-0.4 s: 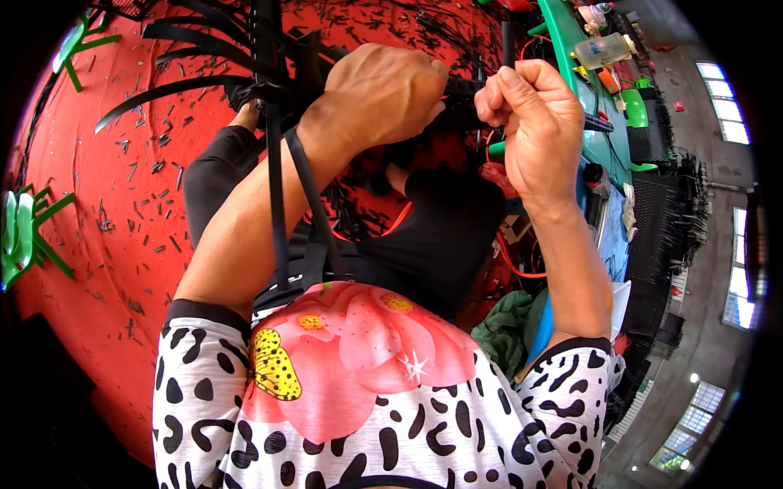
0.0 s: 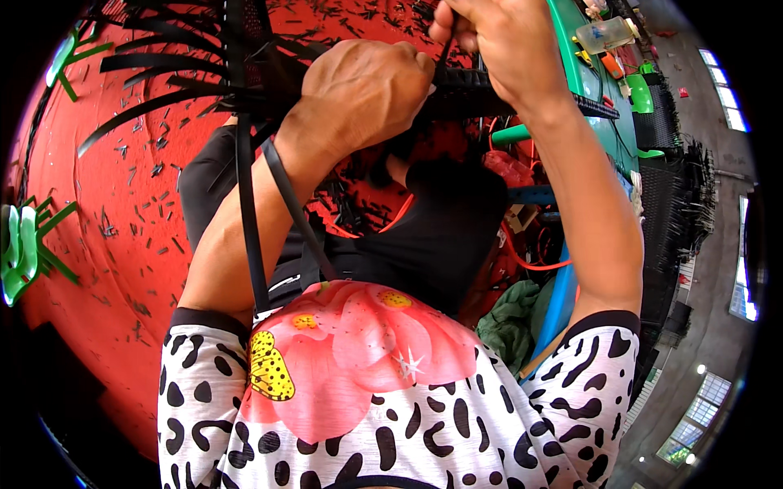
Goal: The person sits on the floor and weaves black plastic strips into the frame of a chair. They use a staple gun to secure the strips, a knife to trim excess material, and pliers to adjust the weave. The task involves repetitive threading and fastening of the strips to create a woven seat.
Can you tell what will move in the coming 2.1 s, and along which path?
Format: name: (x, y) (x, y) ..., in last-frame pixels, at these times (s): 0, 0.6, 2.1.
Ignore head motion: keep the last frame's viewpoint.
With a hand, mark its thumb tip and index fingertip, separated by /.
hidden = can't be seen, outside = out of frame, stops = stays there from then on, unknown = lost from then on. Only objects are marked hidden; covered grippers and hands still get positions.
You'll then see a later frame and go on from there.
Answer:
black plastic weaving strip: (444, 53) (419, 41) (411, 26)
left hand: (424, 91)/(408, 75) (415, 81)/(413, 63) (416, 72)/(413, 51)
right hand: outside/(444, 11) (399, 14)/(413, 20) outside

